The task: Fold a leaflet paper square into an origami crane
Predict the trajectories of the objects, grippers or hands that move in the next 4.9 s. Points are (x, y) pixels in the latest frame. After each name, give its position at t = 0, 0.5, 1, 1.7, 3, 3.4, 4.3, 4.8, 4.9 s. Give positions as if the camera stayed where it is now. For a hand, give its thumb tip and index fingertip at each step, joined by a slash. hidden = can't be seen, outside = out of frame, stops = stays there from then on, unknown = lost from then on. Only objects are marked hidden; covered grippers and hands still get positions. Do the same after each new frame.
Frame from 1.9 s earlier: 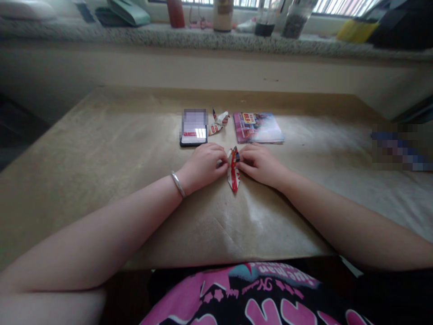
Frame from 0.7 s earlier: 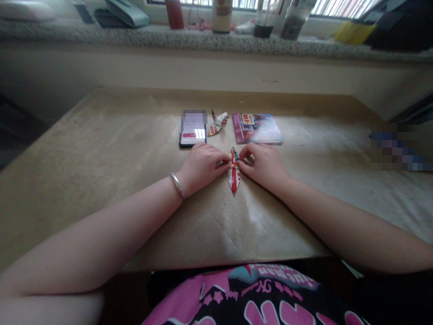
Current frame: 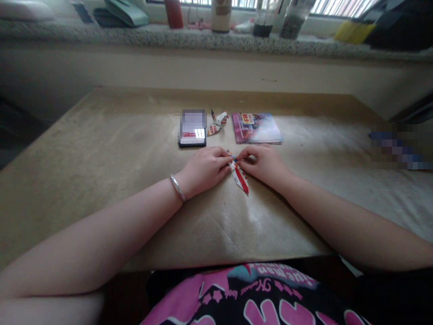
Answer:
left hand: (231, 167)/(233, 162) (229, 170)/(229, 159) (229, 169)/(225, 171) (227, 166)/(226, 170) (231, 167)/(226, 168) (233, 168)/(228, 170) (232, 168)/(232, 165) stops
right hand: (240, 162)/(238, 163) (237, 170)/(237, 168) (237, 170)/(237, 170) (239, 169)/(244, 172) (237, 165)/(240, 157) (235, 163)/(237, 162) (237, 164)/(234, 161) (234, 166)/(231, 160) (233, 167)/(231, 160)

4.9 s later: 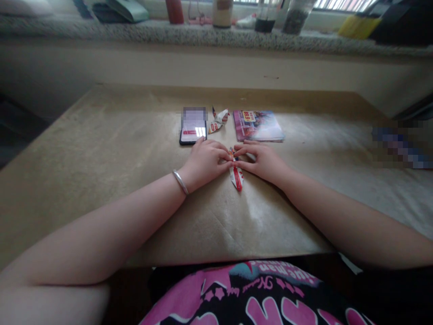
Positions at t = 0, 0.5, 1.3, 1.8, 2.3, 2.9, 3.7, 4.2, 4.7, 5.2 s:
red and white folded leaflet paper: (235, 171) (235, 171) (232, 164) (234, 160) (237, 170) (232, 167) (232, 161) (232, 159) stops
left hand: (234, 163)/(231, 163) (233, 165)/(233, 154) (231, 167)/(234, 161) (230, 163)/(233, 158) (226, 160)/(228, 166) (229, 167)/(229, 164) (228, 167)/(223, 168) (227, 162)/(223, 165) stops
right hand: (234, 164)/(232, 158) (234, 165)/(238, 159) (235, 169)/(236, 163) (239, 164)/(242, 164) (239, 166)/(239, 167) (237, 167)/(236, 166) (237, 166)/(235, 168) (237, 165)/(235, 166) (238, 161)/(241, 167) (236, 158)/(241, 159)

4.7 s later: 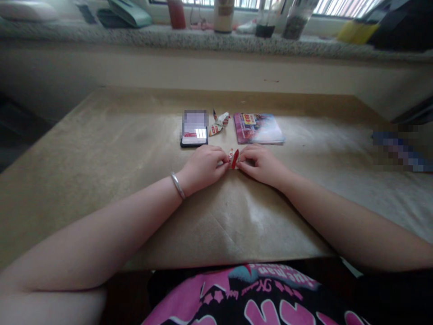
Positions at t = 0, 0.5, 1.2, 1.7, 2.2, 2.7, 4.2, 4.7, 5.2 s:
right hand: (239, 164)/(241, 170) (237, 161)/(241, 162) (238, 160)/(235, 160) (236, 159)/(235, 159) (234, 164)/(237, 161) (236, 164)/(240, 166) (245, 163)/(242, 164) (240, 171)/(242, 171) (242, 166)/(241, 168)

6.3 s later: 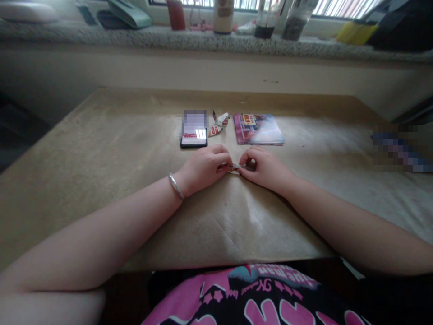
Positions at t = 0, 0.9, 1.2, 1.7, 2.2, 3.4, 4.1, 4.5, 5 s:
red and white folded leaflet paper: (234, 169) (235, 169) (233, 168) (232, 164) (232, 168) (232, 168) (234, 164) (232, 162) (230, 157)
right hand: (240, 169)/(243, 167) (240, 169)/(243, 173) (240, 169)/(241, 170) (241, 164)/(243, 168) (242, 165)/(237, 164) (236, 173)/(238, 175) (234, 172)/(232, 160) (236, 169)/(240, 169) (234, 164)/(238, 166)

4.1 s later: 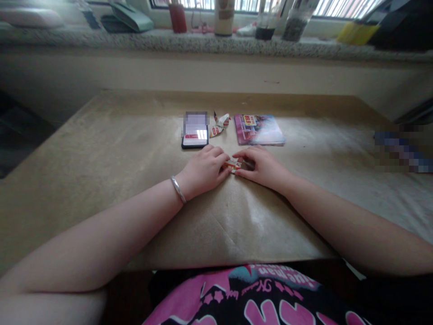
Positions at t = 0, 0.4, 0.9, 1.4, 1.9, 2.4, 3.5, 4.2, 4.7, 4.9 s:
red and white folded leaflet paper: (234, 165) (232, 163) (231, 158) (232, 153) (232, 159) (230, 165) (228, 163) (229, 162) (231, 154) (235, 155)
left hand: (230, 169)/(227, 164) (229, 167)/(230, 162) (233, 163)/(229, 164) (234, 162)/(232, 162) (231, 160)/(228, 166) (231, 156)/(227, 167) (234, 158)/(228, 164) (230, 154)/(227, 155) (234, 162)/(228, 162) (238, 167)/(234, 148)
right hand: (234, 172)/(233, 161) (237, 170)/(241, 170) (234, 165)/(238, 167) (234, 162)/(242, 165) (232, 166)/(240, 169) (230, 172)/(238, 175) (233, 168)/(235, 173) (234, 166)/(237, 170) (236, 163)/(240, 161) (237, 164)/(235, 162)

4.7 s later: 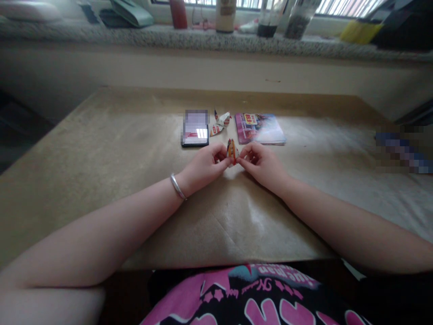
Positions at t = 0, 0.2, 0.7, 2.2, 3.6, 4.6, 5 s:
red and white folded leaflet paper: (232, 153) (236, 153) (233, 155) (235, 166) (232, 172) stops
left hand: (235, 161)/(229, 160) (239, 166)/(235, 147) (234, 155)/(235, 148) (236, 165)/(231, 165) (240, 169)/(232, 163) (239, 167)/(236, 165) (239, 167)/(236, 166)

